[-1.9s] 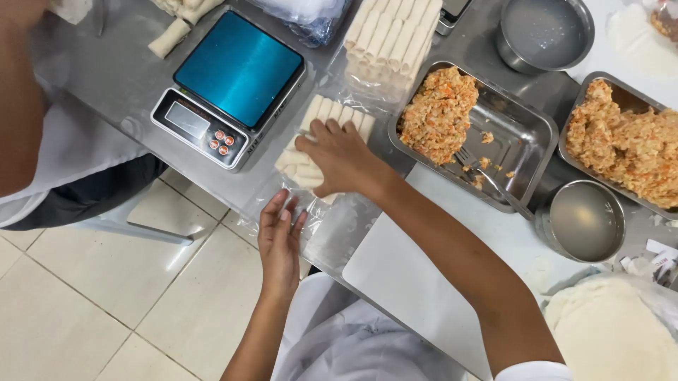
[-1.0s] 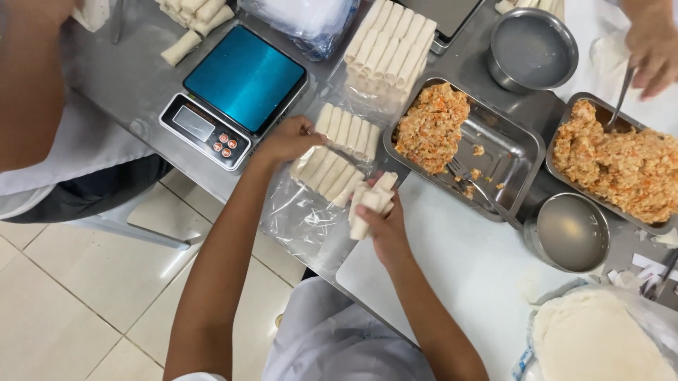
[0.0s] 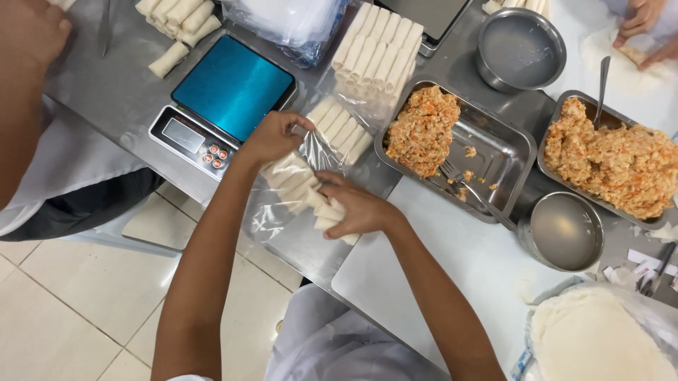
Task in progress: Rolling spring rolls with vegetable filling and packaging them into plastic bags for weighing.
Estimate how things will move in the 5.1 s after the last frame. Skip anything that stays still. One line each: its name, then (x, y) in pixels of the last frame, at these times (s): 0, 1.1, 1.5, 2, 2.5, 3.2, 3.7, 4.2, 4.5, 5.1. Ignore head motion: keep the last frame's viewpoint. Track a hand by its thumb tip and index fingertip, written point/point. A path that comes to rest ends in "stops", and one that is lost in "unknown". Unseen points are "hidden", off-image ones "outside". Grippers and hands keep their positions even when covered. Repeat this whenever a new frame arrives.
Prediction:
clear plastic bag of spring rolls: (335, 133) (222, 75) (244, 78) stops
handful of loose spring rolls: (332, 217) (328, 213) (330, 212) (353, 177) (343, 184) (224, 101) (212, 78) (217, 88) stops
single spring roll: hidden hidden hidden hidden hidden (384, 202) (386, 208) (382, 209) (378, 212) (319, 195)
single spring roll: hidden hidden hidden hidden hidden (375, 188) (379, 195) (375, 196) (369, 200) (333, 213)
left hand: (299, 145)/(317, 132) (177, 77)/(194, 73) (208, 73)/(200, 48) (364, 198)/(331, 154) (339, 168)/(342, 165) (236, 98)/(217, 96) (201, 76)/(175, 72) (196, 75)/(168, 63) (169, 63)/(156, 46) (306, 179)/(328, 174)
right hand: (326, 241)/(317, 201) (320, 236)/(321, 202) (322, 231)/(327, 203) (382, 166)/(359, 157) (369, 171)/(364, 159) (377, 174)/(384, 161) (381, 183)/(387, 172) (384, 183)/(389, 173) (379, 187)/(386, 176) (322, 191)/(327, 165)

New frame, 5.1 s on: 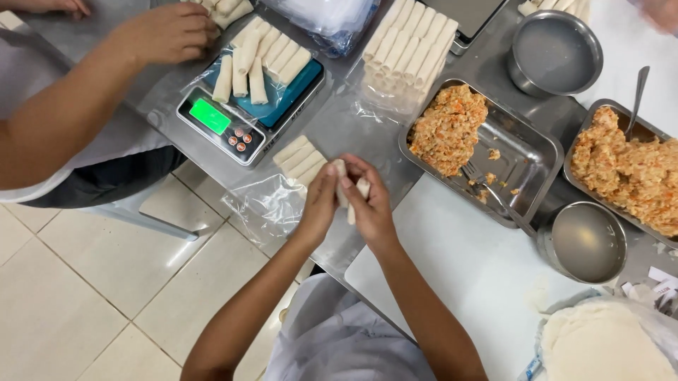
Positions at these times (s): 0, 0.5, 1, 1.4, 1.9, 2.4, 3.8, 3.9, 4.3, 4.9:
handful of loose spring rolls: (243, 70) (243, 70) (243, 70) (243, 70) (243, 70) (243, 70) (251, 74) (252, 77) (232, 97) (420, 222)
single spring roll: (341, 182) (277, 182) (238, 217) (241, 143) (206, 20) hidden hidden hidden hidden hidden
single spring roll: (358, 199) (358, 156) (278, 58) (274, 59) (274, 59) (274, 59) (274, 59) (274, 59) (271, 75) (415, 208)
left hand: (330, 165)/(350, 162) (258, 167)/(293, 166) (238, 216)/(229, 197) (245, 143)/(212, 122) outside (223, 14)/outside (260, 92)/(246, 46) (260, 97)/(249, 52) (246, 105)/(227, 68) (405, 206)/(388, 195)
right hand: (345, 178)/(351, 153) (336, 148)/(377, 108) (273, 57)/(290, 45) (298, 93)/(296, 86) (363, 165)/(356, 158) (373, 167)/(367, 159) (343, 139)/(336, 130) (311, 120)/(309, 110) (256, 80)/(268, 68) (412, 237)/(431, 199)

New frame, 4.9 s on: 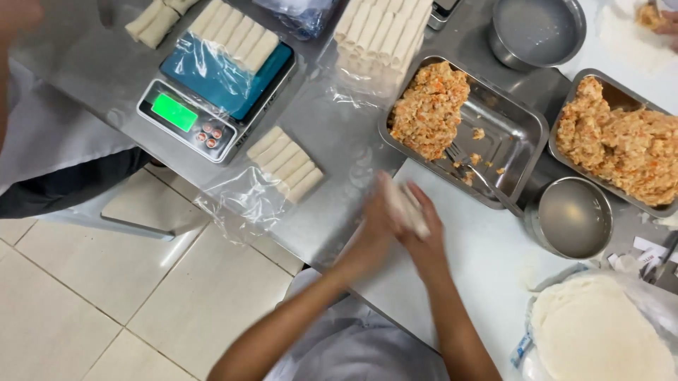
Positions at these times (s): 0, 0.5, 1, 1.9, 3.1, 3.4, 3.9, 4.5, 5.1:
clear plastic bag of spring rolls: (228, 44) (228, 44) (240, 69) (377, 206) stops
handful of loose spring rolls: (405, 207) (464, 282) (464, 282) (452, 275) (429, 271) (415, 257) (417, 257) (420, 265) (423, 268)
single spring roll: (396, 195) (511, 289) (530, 305) hidden hidden hidden hidden hidden hidden
left hand: (388, 192)/(371, 182) (320, 162)/(302, 146) (179, 66)/(196, 54) (446, 280)/(464, 276) (439, 283)/(444, 278) (435, 275)/(439, 262) (404, 259)/(399, 226) (414, 269)/(415, 241) (413, 271)/(417, 243)
right hand: (395, 225)/(414, 184) (510, 303)/(514, 280) (532, 313)/(539, 300) (428, 309)/(444, 292) (446, 270)/(427, 264) (410, 289)/(430, 271) (444, 278)/(447, 251) (430, 285)/(440, 257) (443, 281)/(440, 251)

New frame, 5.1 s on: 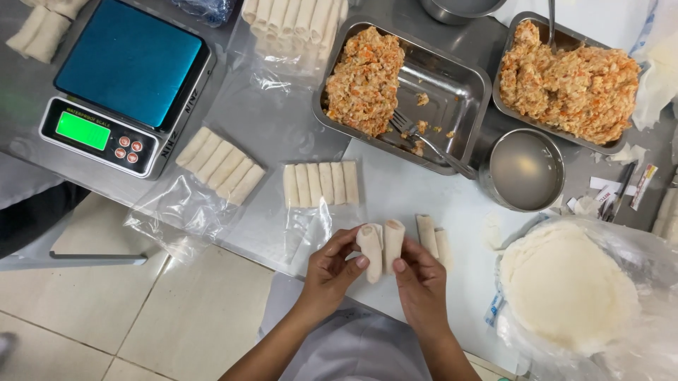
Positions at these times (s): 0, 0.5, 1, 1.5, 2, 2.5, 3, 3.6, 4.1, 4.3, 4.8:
handful of loose spring rolls: (381, 250) (381, 253) (410, 256) (403, 256) (402, 256) (378, 259) (376, 261) (383, 261) (381, 266) (382, 265) (390, 259)
left hand: (364, 258)/(365, 228) (373, 266)/(368, 237) (405, 281)/(391, 225) (406, 286)/(383, 227) (403, 287)/(387, 236) (394, 251)/(398, 231) (386, 242)/(390, 230) (394, 249)/(399, 233) (391, 252)/(397, 234) (381, 246)/(389, 222) (350, 283)/(334, 235)
right hand: (398, 262)/(394, 230) (376, 283)/(399, 245) (482, 265)/(488, 244) (413, 272)/(416, 240) (409, 280)/(421, 241) (379, 289)/(397, 252) (419, 241)/(435, 228) (412, 270)/(413, 244) (406, 272)/(405, 248) (394, 276)/(401, 243) (388, 279)/(407, 239)

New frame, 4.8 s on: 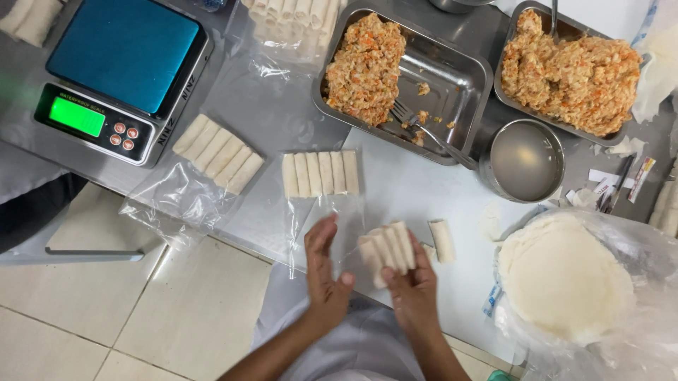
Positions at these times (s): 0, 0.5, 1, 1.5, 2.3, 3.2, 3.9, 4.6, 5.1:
clear plastic bag of spring rolls: (321, 187) (321, 188) (324, 189) (339, 216) (338, 217) (335, 221) (342, 225) (337, 228) (336, 228)
handful of loose spring rolls: (388, 251) (454, 259) (447, 261) (403, 288) (399, 273) (354, 256) (344, 253) (353, 252) (352, 253)
left hand: (347, 272)/(331, 225) (306, 260)/(321, 262) (324, 260)/(329, 265) (372, 271)/(382, 263) (383, 289)/(391, 289) (381, 293)/(389, 287) (320, 220)/(318, 197) (360, 302)/(351, 311) (359, 308)/(354, 314)
right hand: (385, 270)/(405, 231) (449, 272)/(482, 244) (441, 275)/(473, 244) (394, 302)/(424, 287) (394, 293)/(417, 261) (355, 272)/(370, 236) (367, 252)/(362, 229) (370, 284)/(354, 270) (371, 282)/(356, 276)

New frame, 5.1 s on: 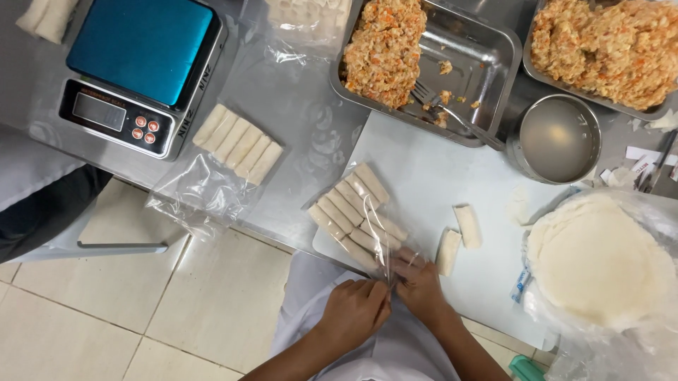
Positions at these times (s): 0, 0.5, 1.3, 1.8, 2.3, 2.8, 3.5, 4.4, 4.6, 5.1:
clear plastic bag of spring rolls: (358, 217) (364, 215) (364, 214) (367, 217) (373, 217) (358, 218) (355, 220) stops
handful of loose spring rolls: (374, 241) (372, 241) (371, 240) (370, 247) (376, 247) (367, 244) (365, 246) stops
left hand: (384, 297)/(378, 302) (342, 230)/(337, 211) (350, 222)/(344, 208) (351, 210)/(354, 196) (371, 209)/(361, 190) (395, 307)/(374, 310) (384, 291)/(385, 313) (380, 293)/(388, 312) (378, 295)/(385, 313) (386, 301)/(384, 320)
right hand: (394, 270)/(379, 264) (380, 276)/(384, 266) (401, 263)/(402, 251) (394, 262)/(388, 232) (409, 287)/(404, 265) (411, 274)/(400, 258) (396, 288)/(382, 264) (389, 278)/(385, 237) (385, 274)/(395, 243) (384, 276)/(392, 246)

